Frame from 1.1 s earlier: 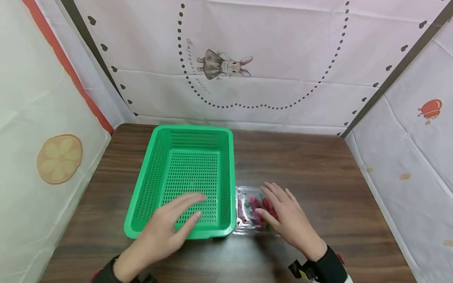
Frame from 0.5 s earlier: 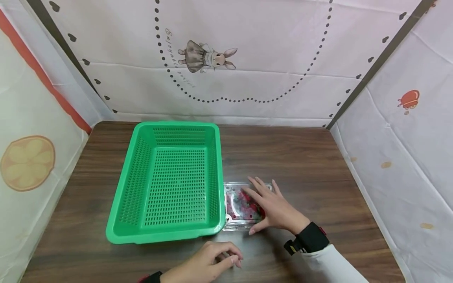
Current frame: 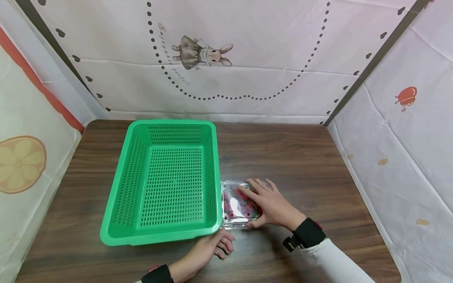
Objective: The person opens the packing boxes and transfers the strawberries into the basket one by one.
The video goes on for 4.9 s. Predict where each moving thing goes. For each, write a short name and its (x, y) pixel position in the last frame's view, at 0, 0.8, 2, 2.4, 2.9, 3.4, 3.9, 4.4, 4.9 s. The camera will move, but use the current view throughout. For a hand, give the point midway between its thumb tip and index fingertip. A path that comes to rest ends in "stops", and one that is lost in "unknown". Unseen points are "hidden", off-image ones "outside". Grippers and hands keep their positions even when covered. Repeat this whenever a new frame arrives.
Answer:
clear plastic clamshell box: (242, 204) (244, 203) (248, 200) (249, 192) (246, 188) (245, 193) stops
red strawberry: hidden hidden (244, 199) (244, 199) (244, 199) (244, 199) (244, 199) (242, 199) (236, 183)
left hand: (222, 233) (223, 227) (226, 230) (231, 248) (222, 227) (116, 171) (113, 181) stops
right hand: (233, 204) (234, 203) (256, 172) (256, 152) (249, 165) (250, 178) (240, 204) (237, 210) (224, 187)

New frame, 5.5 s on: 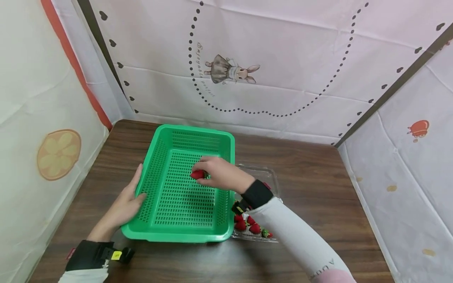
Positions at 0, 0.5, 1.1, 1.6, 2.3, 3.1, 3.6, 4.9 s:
red strawberry: (198, 175) (180, 180) (174, 177) (174, 155) stops
red strawberry: (265, 217) (265, 217) (265, 217) (265, 217) (265, 217) (265, 217) (264, 217) (236, 189)
right hand: (187, 178) (170, 184) (164, 178) (170, 160) (222, 177) (253, 207) (253, 208) (222, 186)

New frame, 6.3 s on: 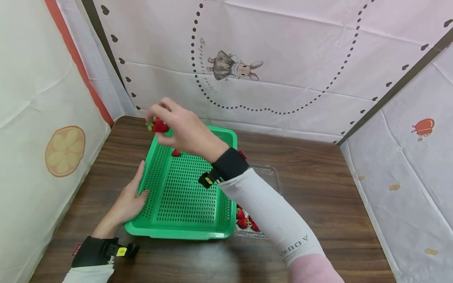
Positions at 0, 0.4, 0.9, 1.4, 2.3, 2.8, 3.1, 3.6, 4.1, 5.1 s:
red strawberry: (159, 126) (179, 118) (188, 149) (186, 157) stops
red strawberry: (241, 214) (241, 214) (241, 214) (241, 214) (241, 214) (241, 214) (241, 214) (240, 212) (242, 212) (239, 176)
right hand: (146, 129) (167, 116) (176, 147) (177, 151) (184, 145) (228, 167) (231, 196) (229, 214) (230, 210) (225, 176)

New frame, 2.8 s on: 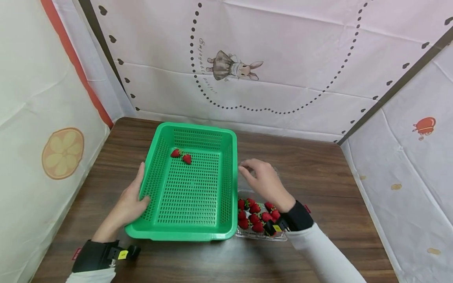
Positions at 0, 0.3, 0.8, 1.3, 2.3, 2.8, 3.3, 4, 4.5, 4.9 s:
red strawberry: (241, 215) (241, 215) (241, 213) (242, 213) (239, 176) (226, 172) (206, 170) (195, 173) (195, 167) (195, 166)
right hand: (229, 168) (231, 197) (230, 215) (231, 211) (226, 176) (212, 174) (193, 172) (184, 176) (184, 166) (184, 166)

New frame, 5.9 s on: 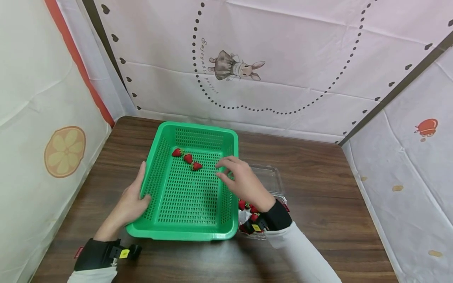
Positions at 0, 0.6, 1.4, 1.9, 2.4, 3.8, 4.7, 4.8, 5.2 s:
red strawberry: (255, 208) (255, 208) (255, 208) (255, 208) (255, 208) (255, 209) (256, 190) (255, 185) (247, 176)
right hand: (207, 171) (233, 182) (246, 203) (246, 205) (246, 206) (246, 210) (244, 191) (243, 187) (236, 179)

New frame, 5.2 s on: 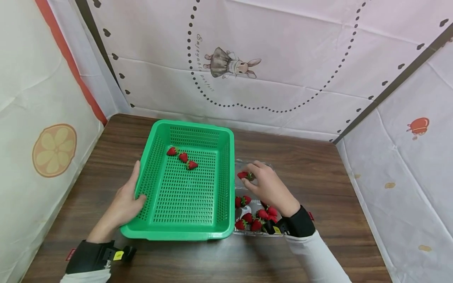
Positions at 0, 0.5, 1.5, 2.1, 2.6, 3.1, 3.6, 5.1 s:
red strawberry: (244, 175) (226, 170) (200, 165) (198, 171) stops
right hand: (232, 178) (214, 171) (187, 167) (187, 163) (190, 164) (195, 158) (224, 170) (237, 207)

